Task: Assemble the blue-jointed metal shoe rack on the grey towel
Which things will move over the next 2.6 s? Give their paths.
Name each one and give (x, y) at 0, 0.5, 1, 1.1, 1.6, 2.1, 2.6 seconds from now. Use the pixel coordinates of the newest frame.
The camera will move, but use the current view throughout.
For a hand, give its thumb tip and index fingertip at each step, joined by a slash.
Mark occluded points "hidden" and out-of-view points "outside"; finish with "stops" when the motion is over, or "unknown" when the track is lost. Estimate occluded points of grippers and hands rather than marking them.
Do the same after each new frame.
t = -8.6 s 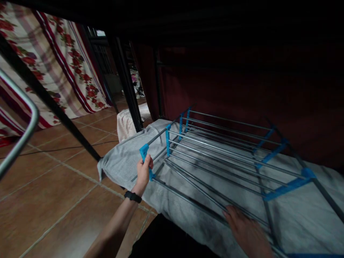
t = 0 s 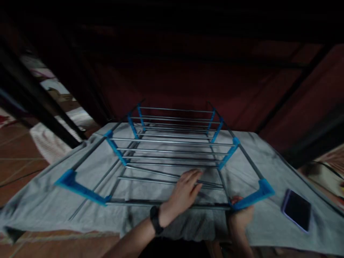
blue-jointed metal shoe rack: (173, 152) (171, 157) (171, 157) (170, 158) (167, 152) (166, 152) (173, 156)
grey metal rod: (171, 183) (171, 183) (171, 183) (171, 183) (165, 183) (166, 186) (175, 199)
left hand: (199, 185)/(202, 175) (103, 205)/(100, 199) (106, 202)/(107, 198) (106, 202)/(107, 198) (107, 201)/(106, 197) (104, 194)/(102, 185) (101, 199)/(99, 190)

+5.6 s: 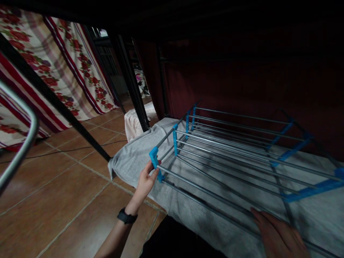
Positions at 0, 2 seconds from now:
grey metal rod: (228, 202) (216, 201)
left hand: (160, 168)/(159, 159) (205, 207)/(221, 205)

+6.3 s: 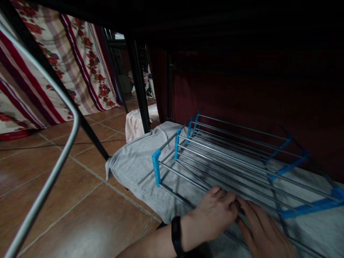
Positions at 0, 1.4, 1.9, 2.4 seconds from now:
grey metal rod: (223, 199) (223, 195) stops
left hand: (236, 216)/(234, 212) (159, 149)/(164, 155) (159, 151)/(163, 154) (155, 146)/(164, 154)
right hand: (248, 224)/(235, 211) (162, 165)/(161, 163) (161, 160)/(158, 160) (160, 161)/(160, 164)

